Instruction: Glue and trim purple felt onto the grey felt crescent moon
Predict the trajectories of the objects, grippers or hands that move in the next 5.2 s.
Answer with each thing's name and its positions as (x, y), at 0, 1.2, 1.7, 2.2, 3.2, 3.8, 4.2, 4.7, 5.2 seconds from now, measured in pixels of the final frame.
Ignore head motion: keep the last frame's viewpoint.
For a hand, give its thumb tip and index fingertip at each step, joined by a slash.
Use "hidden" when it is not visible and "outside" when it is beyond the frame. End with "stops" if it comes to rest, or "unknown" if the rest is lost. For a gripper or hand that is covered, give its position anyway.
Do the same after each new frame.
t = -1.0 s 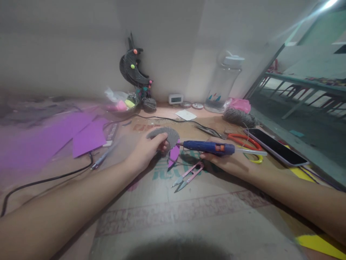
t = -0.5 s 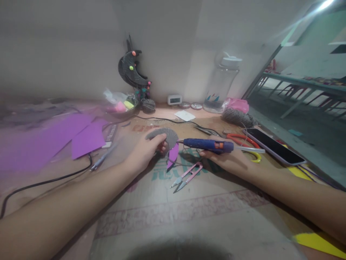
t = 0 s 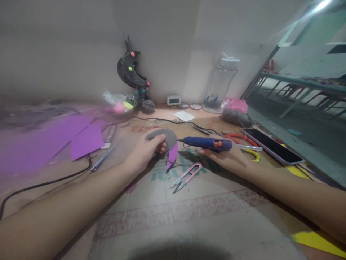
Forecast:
grey and purple crescent moon: (170, 140) (170, 139) (170, 139) (171, 139) (172, 139) (167, 133) (168, 137) (169, 138) (171, 140)
blue hot glue gun: (209, 144) (209, 143) (210, 147) (214, 133) (198, 106) stops
grey yarn strand: (180, 164) (180, 164) (180, 164) (180, 164) (180, 164) (172, 156) (177, 146) (180, 145) (180, 148)
left hand: (168, 136)/(164, 136) (167, 135)/(165, 135) (167, 134)/(165, 135) (167, 134)/(164, 137) (170, 135)/(165, 139) (162, 128)/(163, 142) (165, 131)/(164, 146) (166, 132)/(165, 145) (168, 134)/(166, 150)
right hand: (200, 150)/(207, 150) (200, 148)/(206, 149) (200, 153)/(208, 153) (204, 139)/(207, 142) (200, 112)/(205, 112) (173, 166)/(174, 161) (185, 145)/(181, 150) (183, 145)/(182, 139) (180, 150)/(180, 148)

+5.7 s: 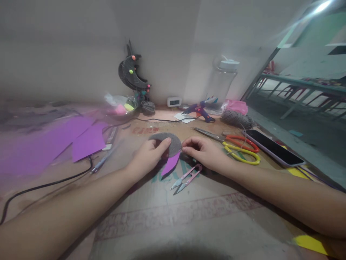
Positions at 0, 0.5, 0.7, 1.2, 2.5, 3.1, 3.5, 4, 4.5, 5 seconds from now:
grey yarn strand: (182, 149) (182, 152) (182, 151) (183, 149) (182, 144) (182, 145) (189, 143) (184, 144) stops
left hand: (171, 139)/(166, 154) (172, 140)/(167, 154) (172, 141)/(168, 154) (178, 143)/(170, 155) (172, 137)/(169, 148) (175, 140)/(169, 152) (174, 138)/(168, 151) (177, 140)/(173, 150) (177, 144)/(173, 151) (175, 141)/(169, 153)
right hand: (182, 149)/(182, 150) (180, 155)/(178, 152) (180, 154)/(180, 154) (182, 150)/(182, 155) (186, 156)/(178, 152) (186, 150)/(178, 149) (195, 132)/(200, 137) (182, 148)/(179, 147) (184, 149)/(181, 152) (189, 139)/(182, 144)

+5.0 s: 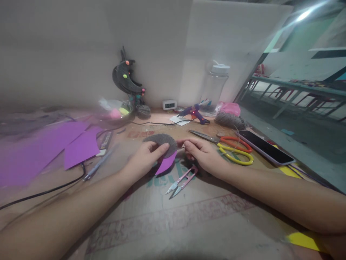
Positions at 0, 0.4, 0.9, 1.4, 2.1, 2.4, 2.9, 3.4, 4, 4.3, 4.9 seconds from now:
left hand: (170, 144)/(164, 156) (169, 142)/(164, 154) (168, 141)/(163, 153) (169, 141)/(163, 154) (172, 146)/(170, 152) (171, 144)/(169, 151) (169, 141)/(163, 153) stops
right hand: (183, 142)/(177, 146) (190, 137)/(185, 137) (186, 146)/(184, 150) (181, 147)/(177, 144) (179, 152)/(175, 154) (180, 151)/(174, 145) (192, 140)/(186, 140) (202, 133)/(195, 132) (187, 145)/(187, 152) (186, 144)/(183, 147) (180, 149)/(179, 150)

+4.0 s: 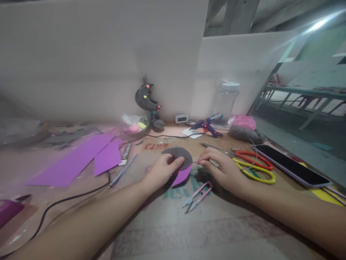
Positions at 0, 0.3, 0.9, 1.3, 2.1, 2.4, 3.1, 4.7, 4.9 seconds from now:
grey and purple crescent moon: (184, 158) (184, 158) (184, 158) (184, 160) (186, 162) (183, 156) (185, 156) (180, 153) (178, 150)
left hand: (185, 157)/(178, 166) (185, 156)/(178, 165) (185, 156)/(176, 167) (187, 158)/(178, 167) (189, 159)/(179, 168) (183, 153)/(177, 163) (185, 158)/(183, 165) (178, 154)/(175, 163) (181, 156)/(176, 161)
right hand: (201, 159)/(201, 166) (199, 157)/(197, 160) (194, 163)/(193, 164) (190, 167)/(190, 167) (194, 164)/(191, 168) (202, 153)/(203, 156) (192, 168)/(194, 171) (206, 130)/(207, 126) (208, 127)/(210, 125)

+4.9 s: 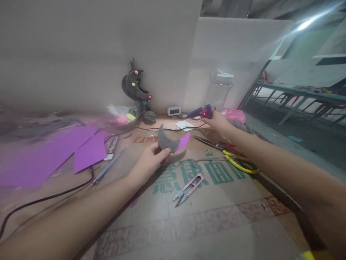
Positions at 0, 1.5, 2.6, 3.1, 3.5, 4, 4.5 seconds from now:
blue hot glue gun: (201, 113) (209, 161) (210, 161) (211, 159) (211, 158) (212, 156) (212, 154)
right hand: (200, 120)/(202, 118) (199, 169)/(207, 169) (198, 169)/(207, 168) (201, 165)/(209, 166) (202, 164)/(211, 165) (203, 161)/(213, 163) (204, 160)/(214, 162)

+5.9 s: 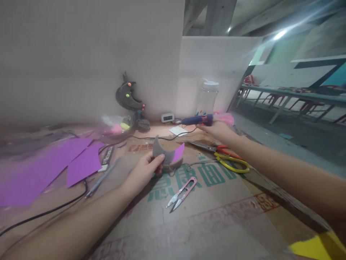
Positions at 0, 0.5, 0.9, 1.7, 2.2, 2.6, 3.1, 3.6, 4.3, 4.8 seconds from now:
grey and purple crescent moon: (167, 156) (165, 154) (165, 153) (168, 159) (170, 159) (169, 159) (169, 163) (168, 161) (167, 159) (168, 157)
blue hot glue gun: (199, 120) (189, 121) stops
grey yarn strand: hidden (180, 165) (180, 165) (178, 164) (185, 156) (182, 158) (182, 159) (185, 155) (194, 152) hidden
left hand: (167, 155)/(161, 163) (166, 154)/(161, 161) (167, 153)/(163, 152) (172, 165)/(166, 159) (173, 165)/(165, 160) (167, 157)/(164, 159) (165, 157)/(167, 158) (163, 156)/(164, 157) (162, 155)/(164, 155) (161, 155)/(162, 154)
right hand: (196, 125)/(198, 125) (189, 127)/(191, 125) (185, 156)/(182, 153) (181, 165)/(178, 167) (185, 153)/(184, 155) (183, 157)/(180, 160) (183, 157)/(182, 161) (194, 142)/(191, 138) (200, 131)/(199, 138) (179, 161)/(180, 168)

